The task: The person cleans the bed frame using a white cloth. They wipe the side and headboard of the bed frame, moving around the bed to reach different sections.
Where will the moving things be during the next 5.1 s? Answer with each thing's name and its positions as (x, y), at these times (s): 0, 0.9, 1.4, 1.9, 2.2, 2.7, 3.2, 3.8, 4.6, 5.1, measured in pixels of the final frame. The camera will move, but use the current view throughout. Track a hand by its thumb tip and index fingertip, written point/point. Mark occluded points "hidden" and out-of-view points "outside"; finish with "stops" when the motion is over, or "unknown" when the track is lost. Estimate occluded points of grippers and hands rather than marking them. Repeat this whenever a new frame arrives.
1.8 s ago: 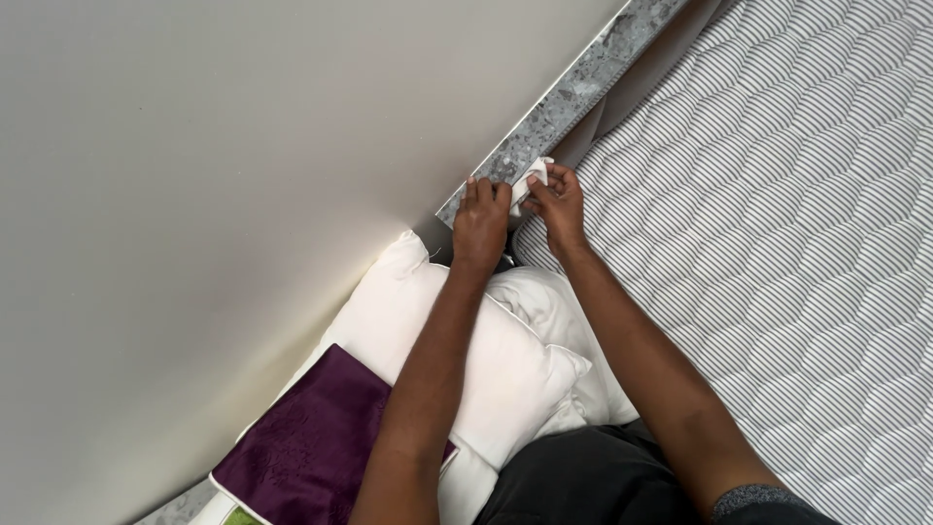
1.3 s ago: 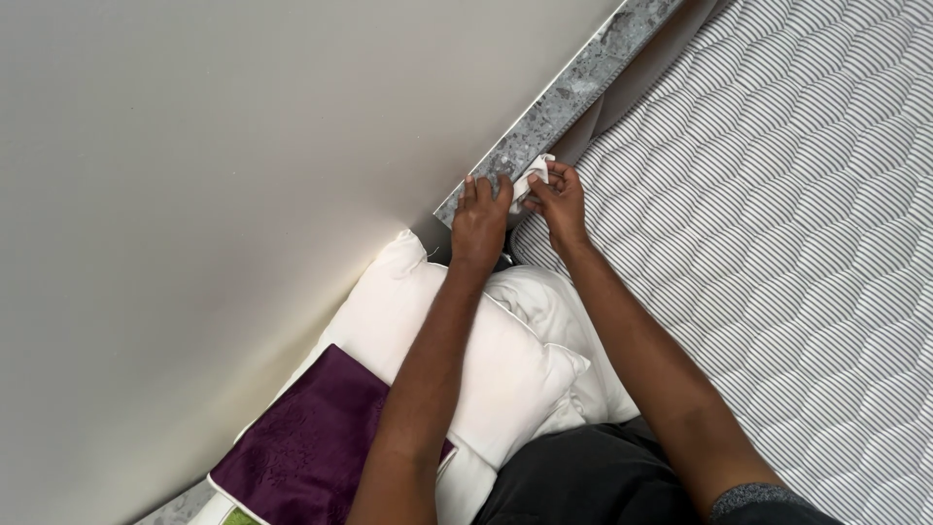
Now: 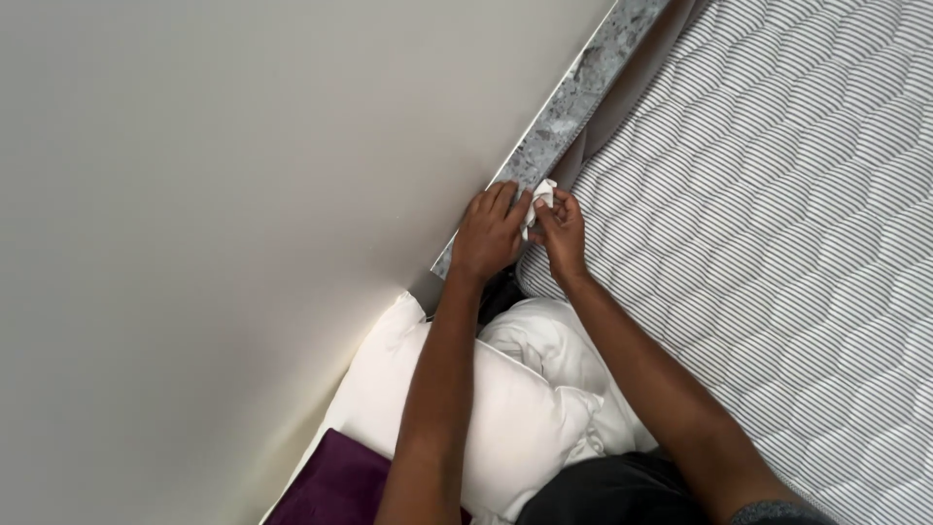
white cloth: (541, 203) (549, 196) (551, 190) (546, 195) (553, 190) (553, 186) (554, 188) (558, 180) (563, 166) (558, 175)
left hand: (515, 224)/(526, 189) (524, 228)/(531, 192) (523, 224)/(529, 193) (521, 220)/(527, 191) (521, 222)/(528, 191) (522, 220)/(527, 191) (521, 223)/(529, 193) (523, 222)/(528, 191) (521, 211)/(539, 173) (521, 211)/(539, 172)
right hand: (539, 199)/(543, 190) (544, 202)/(554, 183) (549, 193)/(559, 177) (544, 198)/(551, 183) (549, 191)/(556, 178) (550, 188)/(559, 172) (550, 190)/(560, 173) (553, 183)/(565, 163) (563, 166)/(574, 150) (555, 181)/(564, 163)

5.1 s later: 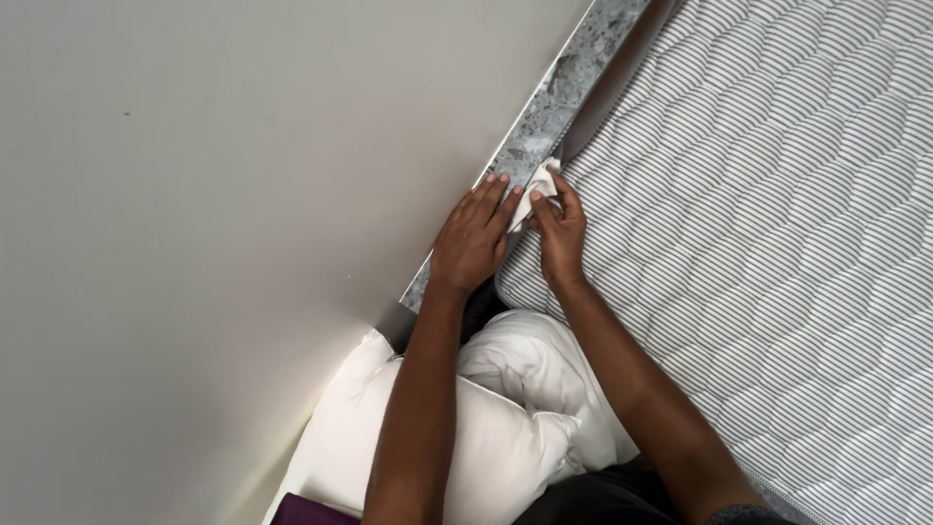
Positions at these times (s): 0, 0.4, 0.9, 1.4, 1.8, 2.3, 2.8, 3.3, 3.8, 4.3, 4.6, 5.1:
white cloth: (538, 187) (547, 174) (540, 185) (521, 182) (530, 182) (533, 171) (531, 161) (540, 146) (545, 137) (543, 139) (566, 124) (569, 125)
left hand: (500, 228)/(517, 188) (499, 226)/(516, 185) (505, 224)/(522, 184) (503, 223)/(514, 178) (510, 216)/(529, 160) (514, 198)/(529, 156) (501, 203)/(519, 149) (494, 202)/(517, 148) (495, 204)/(517, 150) (501, 201)/(515, 145) (524, 183)/(544, 129) (524, 192)/(548, 130)
right hand: (535, 194)/(544, 174) (545, 176)/(555, 154) (525, 201)/(551, 166) (516, 190)/(533, 160) (524, 192)/(537, 165) (519, 183)/(537, 159) (521, 165)/(535, 149) (533, 147)/(545, 125) (538, 139)/(550, 120) (536, 141)/(546, 123) (556, 133)/(570, 112) (559, 131)/(573, 108)

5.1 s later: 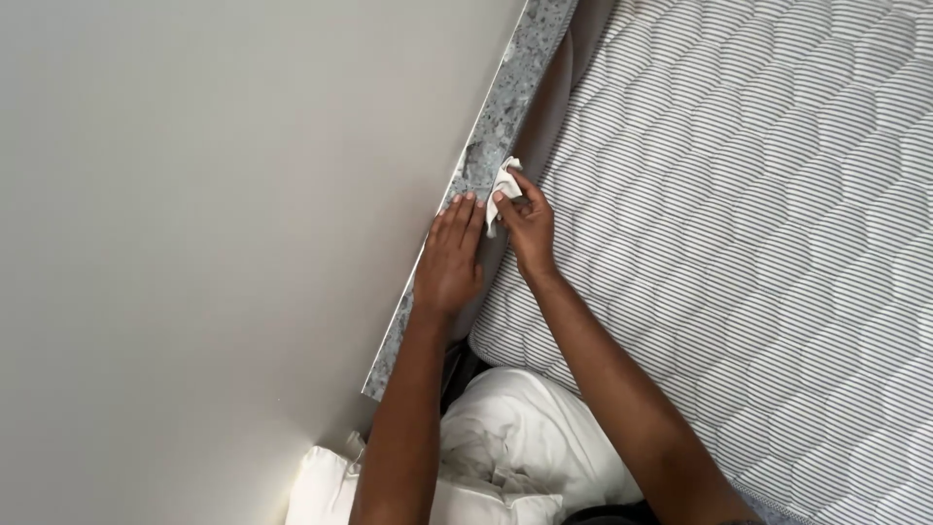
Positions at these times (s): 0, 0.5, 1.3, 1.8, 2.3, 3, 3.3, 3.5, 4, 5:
white cloth: (504, 187) (506, 181) (522, 154) (525, 145) (520, 149) (533, 115) (536, 109) (540, 99) (554, 71) (571, 72)
left hand: (472, 257)/(479, 199) (468, 249)/(477, 200) (470, 252)/(479, 208) (470, 256)/(480, 210) (488, 218)/(491, 172) (485, 198)/(499, 147) (484, 194)/(498, 144) (485, 194)/(500, 145) (481, 199)/(497, 149) (483, 188)/(497, 144)
right hand: (495, 194)/(506, 171) (499, 187)/(507, 170) (518, 153)/(522, 136) (516, 150)/(528, 127) (512, 163)/(524, 136) (527, 118)/(535, 96) (531, 108)/(538, 90) (536, 96)/(541, 77) (550, 73)/(556, 55) (569, 84)/(573, 61)

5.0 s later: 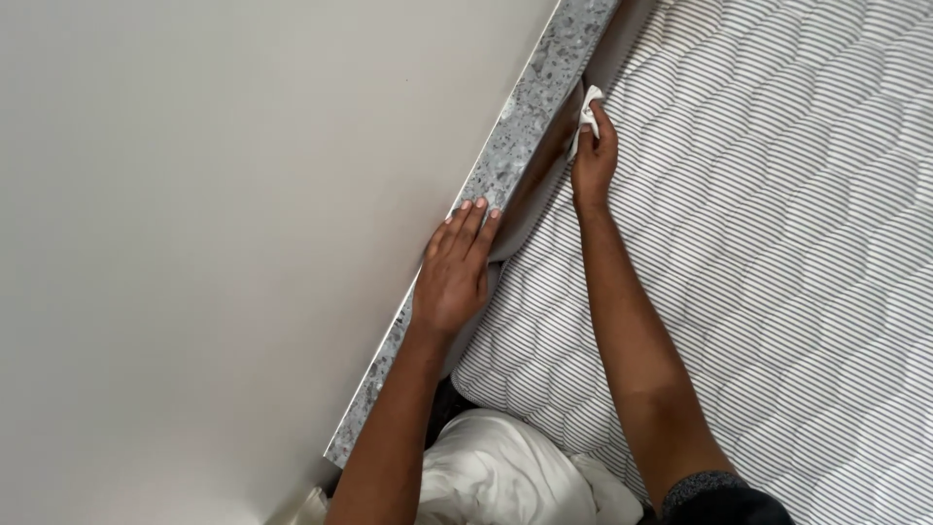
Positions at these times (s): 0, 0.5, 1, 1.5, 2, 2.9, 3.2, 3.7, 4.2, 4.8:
white cloth: (589, 112) (585, 138) (583, 133) (565, 162) (566, 157) (567, 166) (567, 173) (570, 165) (554, 176) (565, 169)
right hand: (585, 125)/(592, 100) (584, 141)/(586, 129) (588, 139)/(587, 124) (563, 177)/(568, 152) (564, 170)/(571, 146) (565, 177)/(572, 155) (565, 182)/(571, 165) (568, 179)/(573, 159) (548, 194)/(557, 169) (560, 182)/(569, 160)

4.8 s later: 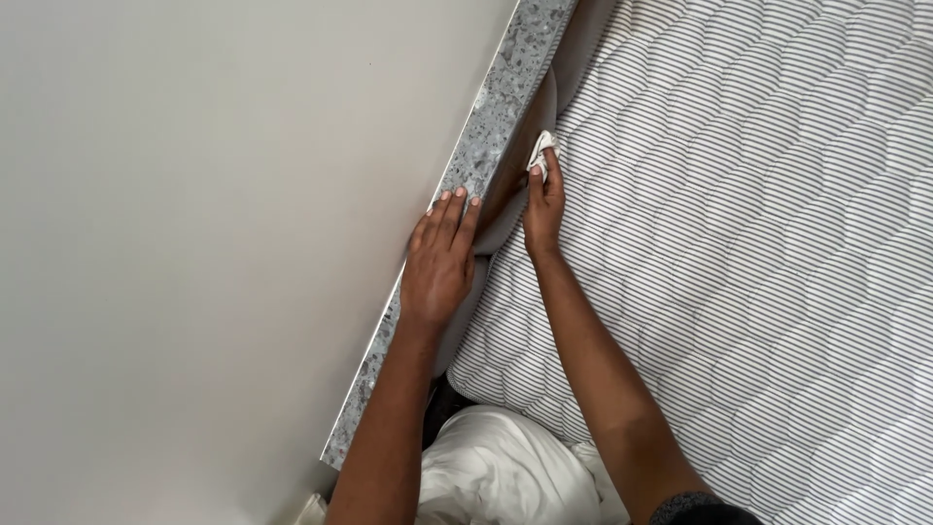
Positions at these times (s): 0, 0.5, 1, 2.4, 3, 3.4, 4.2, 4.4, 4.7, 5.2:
white cloth: (541, 153) (538, 182) (534, 188) (530, 178) (532, 186) (528, 202) (526, 202) stops
right hand: (537, 166)/(545, 144) (535, 191)/(542, 174) (533, 198)/(540, 182) (521, 196)/(534, 174) (530, 196)/(539, 175) (531, 210)/(534, 192) (523, 213)/(533, 190) (522, 210)/(535, 187) (519, 211)/(533, 186) (512, 219)/(524, 193)

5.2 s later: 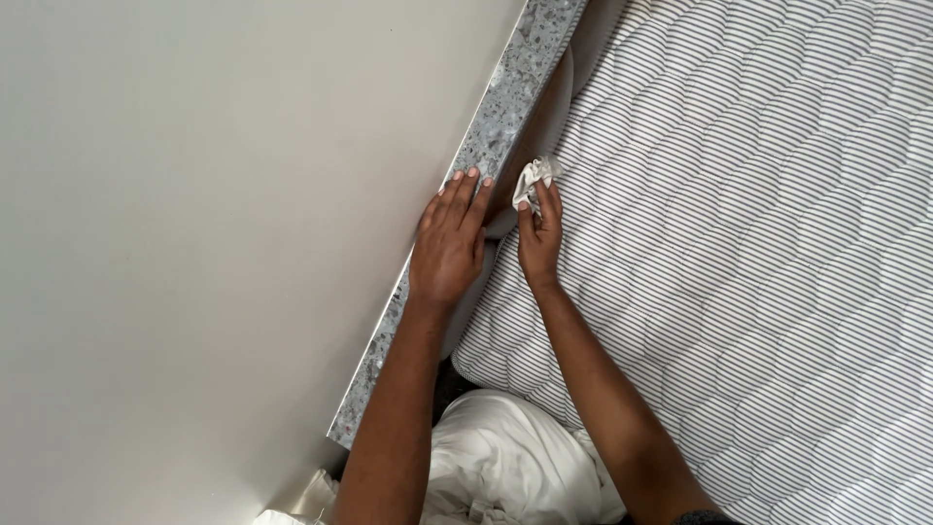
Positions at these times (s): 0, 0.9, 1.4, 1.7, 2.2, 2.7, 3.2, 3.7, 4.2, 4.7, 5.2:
white cloth: (534, 181) (531, 215) (523, 217) (521, 208) (504, 221) (472, 265) (470, 261) (474, 264) (480, 261) (480, 267) (473, 287)
left hand: (477, 224)/(485, 178) (478, 222)/(488, 181) (480, 224)/(489, 182) (485, 224)/(490, 180) (477, 240)/(485, 196) (425, 323)/(427, 282) stops
right hand: (522, 204)/(535, 179) (532, 223)/(541, 205) (518, 228)/(530, 208) (505, 229)/(525, 200) (495, 242)/(504, 220) (471, 269)/(480, 256) (467, 269)/(477, 256) (474, 274)/(487, 246) (479, 267)/(489, 244) (479, 274)/(492, 252) (470, 294)/(484, 269)

